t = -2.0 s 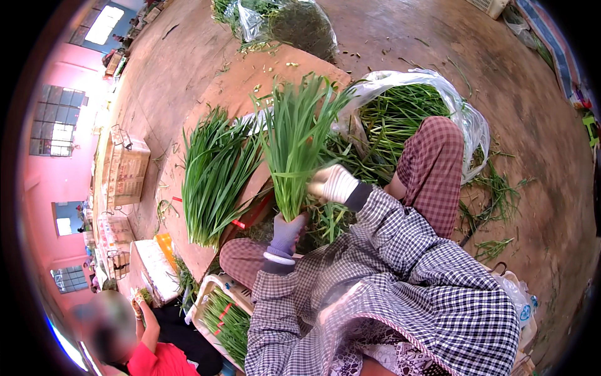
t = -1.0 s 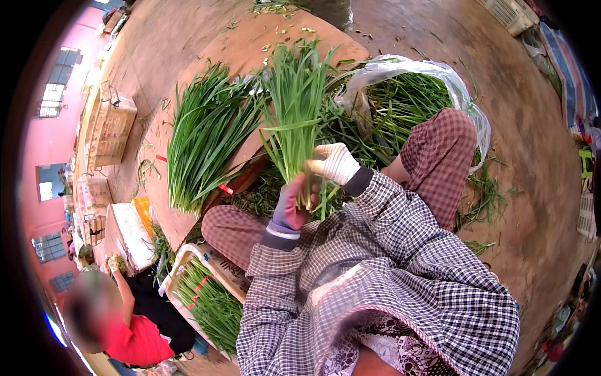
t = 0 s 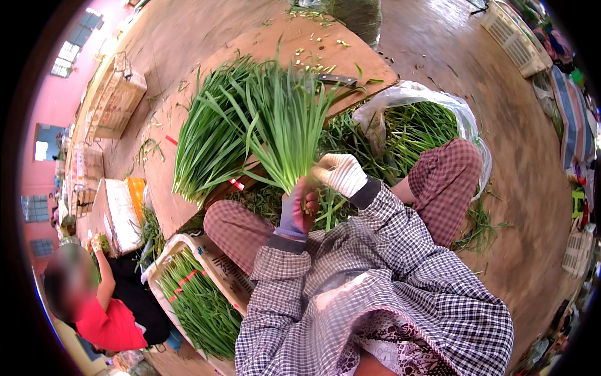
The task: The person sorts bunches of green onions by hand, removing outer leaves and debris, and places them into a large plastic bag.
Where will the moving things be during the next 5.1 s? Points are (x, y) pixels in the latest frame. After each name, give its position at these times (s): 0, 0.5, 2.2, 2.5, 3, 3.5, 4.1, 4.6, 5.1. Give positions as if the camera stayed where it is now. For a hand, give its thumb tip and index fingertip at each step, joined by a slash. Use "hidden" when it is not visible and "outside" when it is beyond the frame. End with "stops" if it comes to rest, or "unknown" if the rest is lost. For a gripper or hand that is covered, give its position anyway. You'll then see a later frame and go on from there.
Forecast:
bunch of green onions: (289, 132) (298, 120) (292, 125) (288, 121) (290, 124) (292, 127) (291, 126) (288, 123) (282, 125)
left hand: (301, 180)/(308, 178) (317, 176)/(312, 170) (294, 178)/(307, 173) (311, 180)/(314, 177) (305, 179)/(314, 172) (300, 180)/(312, 173) (306, 182)/(311, 174) (316, 180)/(316, 172) (294, 171)/(311, 164)
right hand: (314, 170)/(315, 169) (285, 185)/(285, 174) (306, 169)/(319, 164) (307, 171)/(317, 167) (316, 167)/(323, 166) (313, 176)/(317, 173) (313, 178)/(317, 170) (313, 186)/(318, 183) (379, 159)/(381, 151)

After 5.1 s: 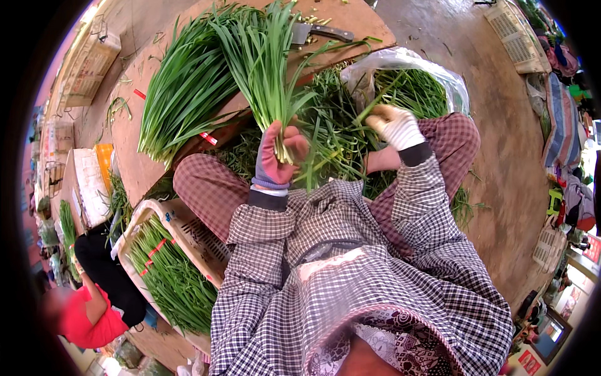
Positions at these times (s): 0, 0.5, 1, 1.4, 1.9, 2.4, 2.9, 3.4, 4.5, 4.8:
bunch of green onions: (263, 75) (264, 82) (268, 89) (269, 84) (272, 77) (274, 102) (260, 114) (237, 80) (221, 97) (221, 97)
left hand: (272, 127)/(292, 119) (283, 138)/(293, 132) (281, 129)/(297, 120) (290, 133)/(300, 127) (296, 130)/(303, 134) (305, 158)/(303, 155) (278, 186)/(276, 181) (245, 166)/(244, 157) (119, 190)/(122, 178) (121, 172)/(130, 159)
right hand: (368, 119)/(370, 112) (293, 115)/(295, 115) (319, 105)/(318, 105) (310, 118)/(314, 126) (338, 135)/(348, 125) (297, 60)/(305, 50) (379, 38)/(377, 39) (343, 99)/(350, 99) (186, 138)/(192, 133) (188, 141)/(192, 136)

